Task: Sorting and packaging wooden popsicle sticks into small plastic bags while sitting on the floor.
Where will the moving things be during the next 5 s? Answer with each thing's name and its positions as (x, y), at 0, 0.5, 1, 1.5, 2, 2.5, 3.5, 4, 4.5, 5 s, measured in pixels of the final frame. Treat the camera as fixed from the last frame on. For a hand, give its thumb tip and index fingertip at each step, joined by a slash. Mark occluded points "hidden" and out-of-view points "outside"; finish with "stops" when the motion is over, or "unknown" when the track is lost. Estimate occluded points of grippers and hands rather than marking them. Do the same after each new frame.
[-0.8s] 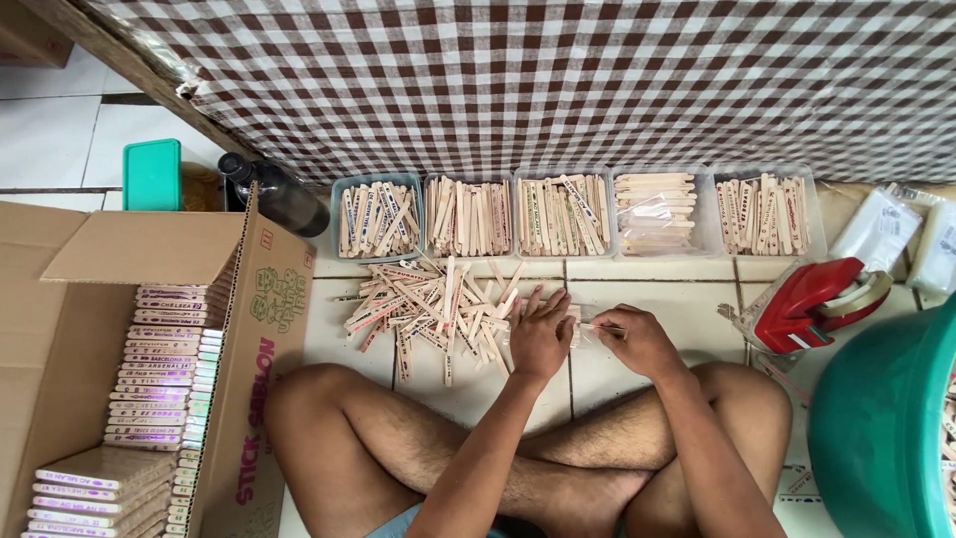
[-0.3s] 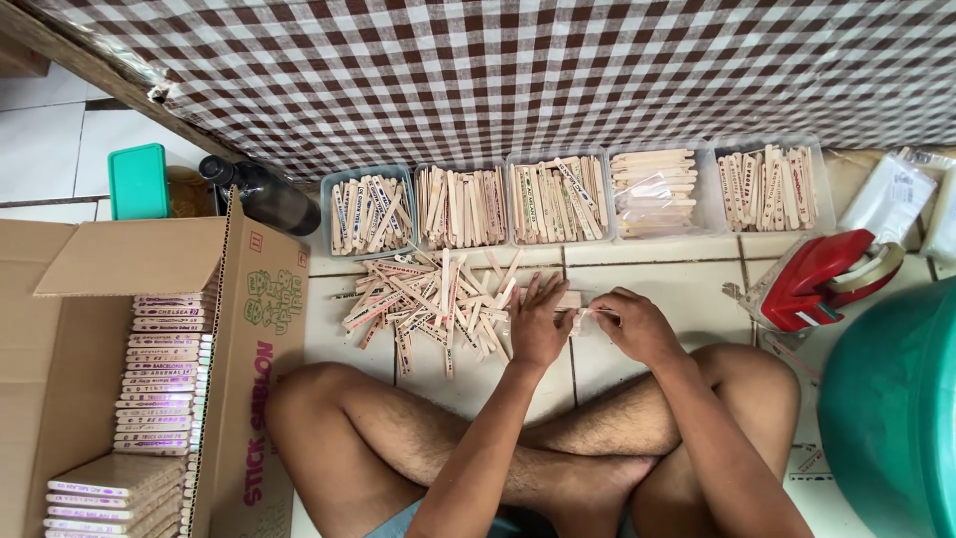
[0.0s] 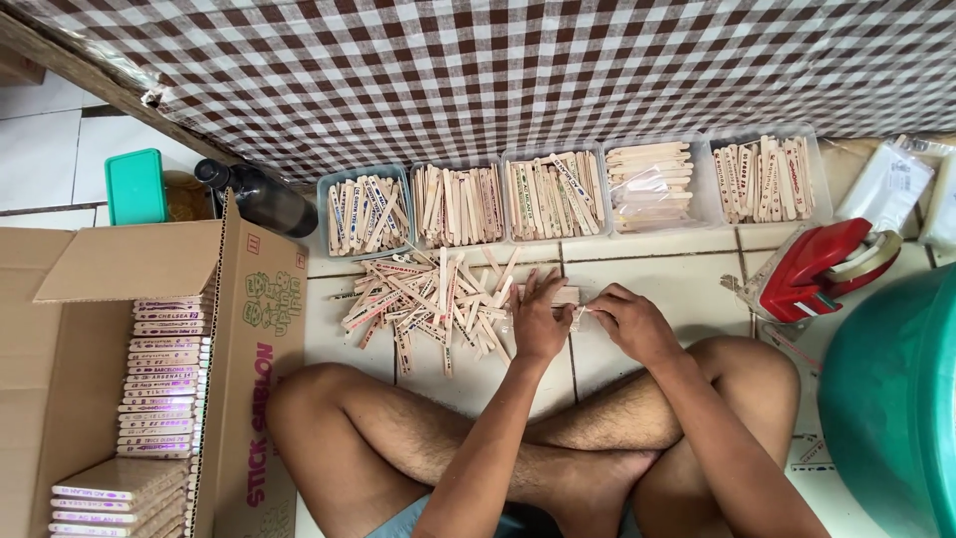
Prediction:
left hand: (572, 309)/(567, 280) (571, 306)/(569, 282) (573, 308)/(566, 283) (582, 317)/(568, 282) (587, 322)/(568, 279) (596, 338)/(570, 275) (600, 352)/(573, 281) stops
right hand: (593, 311)/(589, 311) (588, 310)/(586, 314) (622, 323)/(613, 313) (584, 317)/(588, 323) (603, 311)/(600, 303) (591, 309)/(583, 289) (595, 302)/(602, 290) (599, 292)/(597, 281) (597, 304)/(599, 299) (595, 310)/(596, 303)

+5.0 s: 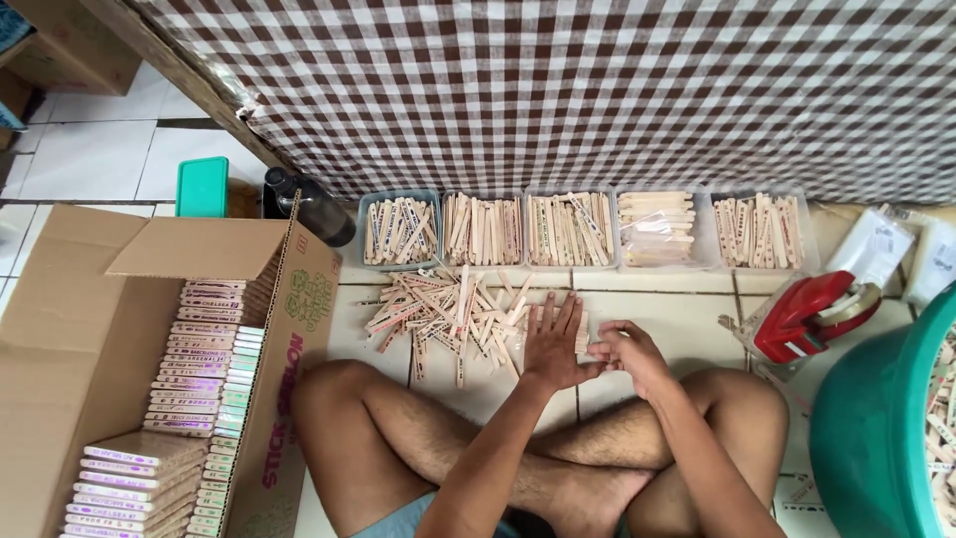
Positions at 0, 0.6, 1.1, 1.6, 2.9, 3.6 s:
printed wooden popsicle stick: hidden hidden (457, 324) (577, 323) (604, 349) (600, 345)
small clear plastic bag of sticks: (565, 333) (571, 349) (569, 361) (564, 359) (570, 341) (570, 336)
left hand: (600, 372)/(578, 304) (605, 364)/(589, 314) (596, 368)/(578, 319) (550, 318)/(540, 289) (582, 350)/(576, 315) (580, 336)/(577, 319)
right hand: (600, 334)/(601, 329) (494, 323)/(484, 313) (466, 330)/(459, 329) (583, 338)/(586, 328) (609, 353)/(603, 349) (600, 348)/(595, 345)

